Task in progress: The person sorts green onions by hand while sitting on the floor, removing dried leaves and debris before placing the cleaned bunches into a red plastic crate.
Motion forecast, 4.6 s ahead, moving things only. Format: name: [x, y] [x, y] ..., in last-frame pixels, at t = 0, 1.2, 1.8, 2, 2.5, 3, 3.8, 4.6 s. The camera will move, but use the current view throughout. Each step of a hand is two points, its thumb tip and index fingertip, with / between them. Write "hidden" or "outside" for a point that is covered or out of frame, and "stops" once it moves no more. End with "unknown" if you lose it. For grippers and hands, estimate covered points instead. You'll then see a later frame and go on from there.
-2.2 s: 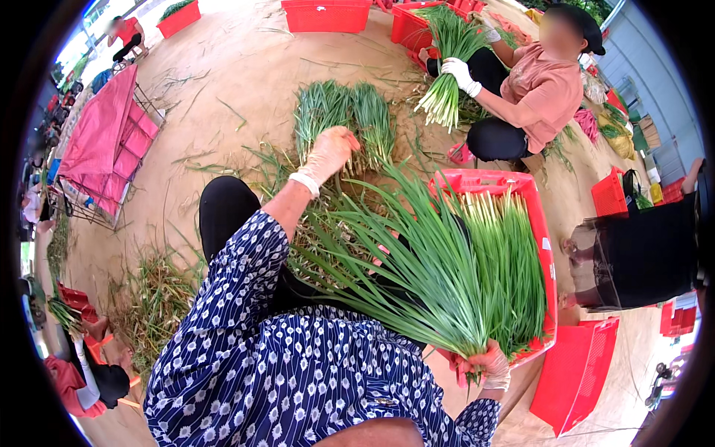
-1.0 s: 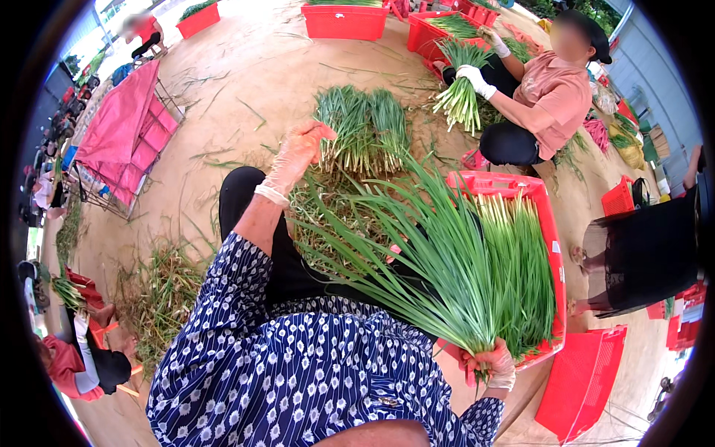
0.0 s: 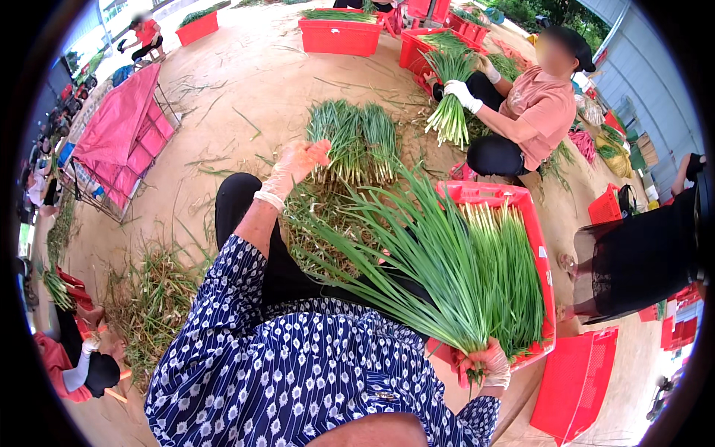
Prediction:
left hand: [325, 153]/[326, 158] [331, 205]/[331, 199] [347, 207]/[337, 210] [345, 187]/[346, 196] [357, 164]/[359, 168] [393, 271]/[383, 264] [330, 221]/[344, 214] [320, 172]/[322, 178]

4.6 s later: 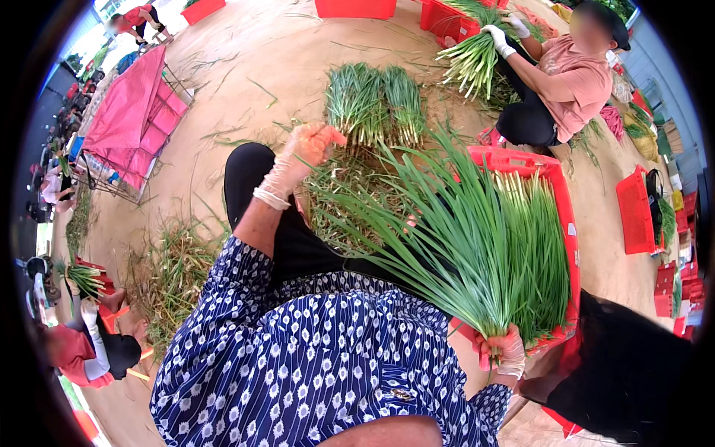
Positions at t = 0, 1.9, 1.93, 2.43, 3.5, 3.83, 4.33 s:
left hand: [335, 135]/[339, 142] [347, 231]/[344, 224] [352, 233]/[351, 222] [360, 198]/[367, 206] [423, 183]/[418, 177] [386, 160]/[388, 153] [395, 240]/[395, 230]

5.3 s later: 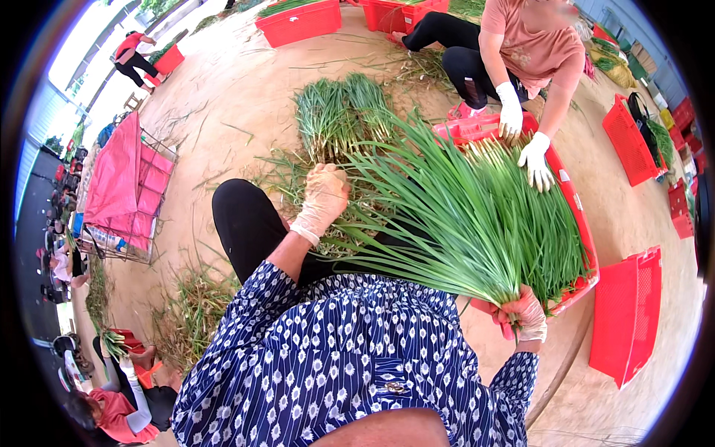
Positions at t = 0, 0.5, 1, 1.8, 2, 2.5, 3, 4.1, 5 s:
bunch of green onions: [460, 226] [457, 226] [462, 233] [460, 181] [448, 149] [323, 145] [310, 132] [329, 138] [305, 155]
left hand: [339, 181]/[339, 178] [337, 143]/[345, 140] [405, 170]/[396, 167] [272, 113]/[258, 93] [361, 211]/[368, 192] [361, 153]/[372, 150] [331, 173]/[339, 159] [340, 199]/[337, 196] [278, 134]/[274, 129]
right hand: [507, 310]/[497, 287] [505, 310]/[496, 286] [502, 310]/[495, 288] [498, 265]/[494, 244] [477, 216]/[473, 200] [392, 196]/[384, 152] [350, 155]/[347, 153] [328, 180]/[318, 160] [330, 207]/[317, 193]

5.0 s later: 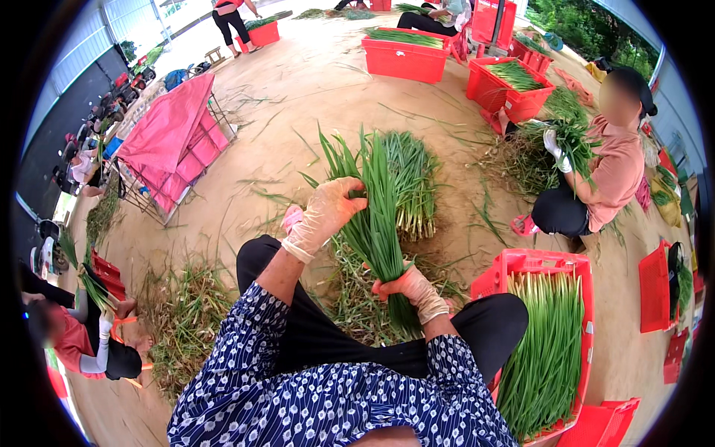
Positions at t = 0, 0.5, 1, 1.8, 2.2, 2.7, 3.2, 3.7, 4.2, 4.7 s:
bunch of green onions: [378, 229] [377, 230] [372, 234] [370, 235] [369, 237] [373, 239] [379, 239] [388, 238] [384, 246] [380, 251]
left hand: [364, 202]/[361, 192] [346, 201]/[341, 200] [307, 167]/[320, 146] [309, 188]/[315, 181] [291, 161]/[298, 153] [333, 201]/[332, 199] [344, 226]/[341, 224] [324, 197]/[333, 206] [372, 238]/[369, 233] [357, 219]/[357, 221]

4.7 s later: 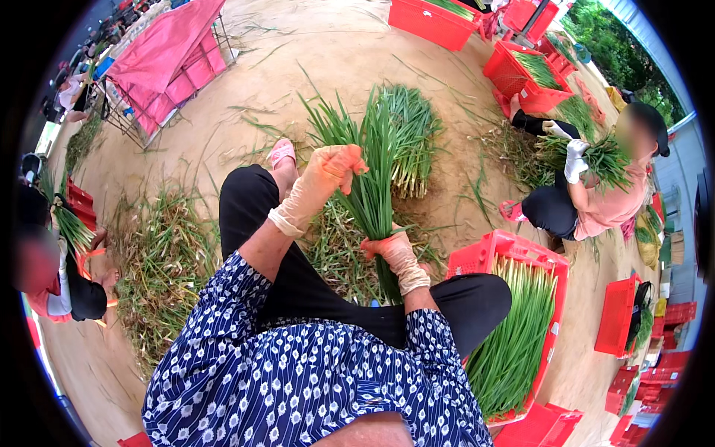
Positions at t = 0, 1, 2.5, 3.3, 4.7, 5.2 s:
bunch of green onions: [372, 201] [372, 189] [357, 195] [367, 192] [354, 197] [363, 191]
left hand: [362, 163]/[359, 165] [372, 201]/[368, 196] [336, 101]/[337, 101] [321, 134]/[322, 129] [331, 117]/[330, 117] [335, 128]/[338, 131]

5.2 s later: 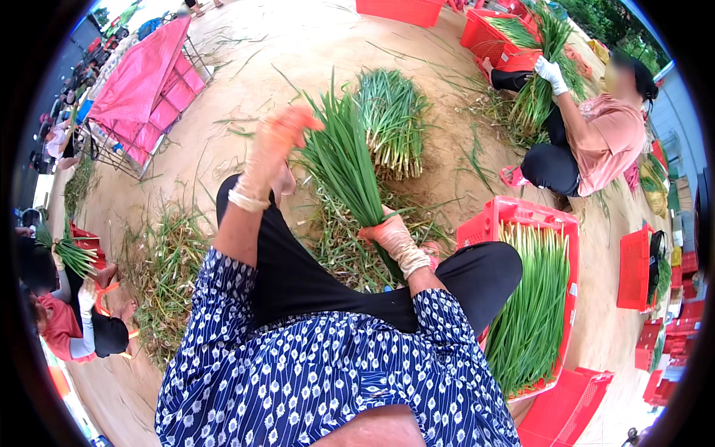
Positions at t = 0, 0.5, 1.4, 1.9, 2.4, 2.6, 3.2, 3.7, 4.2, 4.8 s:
bunch of green onions: [355, 179] [360, 161] [420, 166] [445, 175] [460, 189] [465, 196] [467, 196] [460, 192] [456, 193] [447, 197]
left hand: [312, 120]/[317, 122] [393, 209]/[390, 204] [417, 180]/[409, 181] [428, 202]/[422, 200] [373, 175]/[379, 179] [358, 173]/[365, 170] [358, 179]/[377, 180] [394, 250]/[410, 231] [385, 208]/[388, 202] [390, 197]/[393, 194]
right hand: [360, 233]/[362, 218] [359, 216]/[361, 206] [408, 193]/[395, 178] [423, 182]/[426, 161] [467, 178]/[472, 161] [491, 183]/[496, 168] [498, 188]/[503, 177] [494, 189]/[497, 179] [488, 187]/[489, 177] [466, 179]/[465, 174]

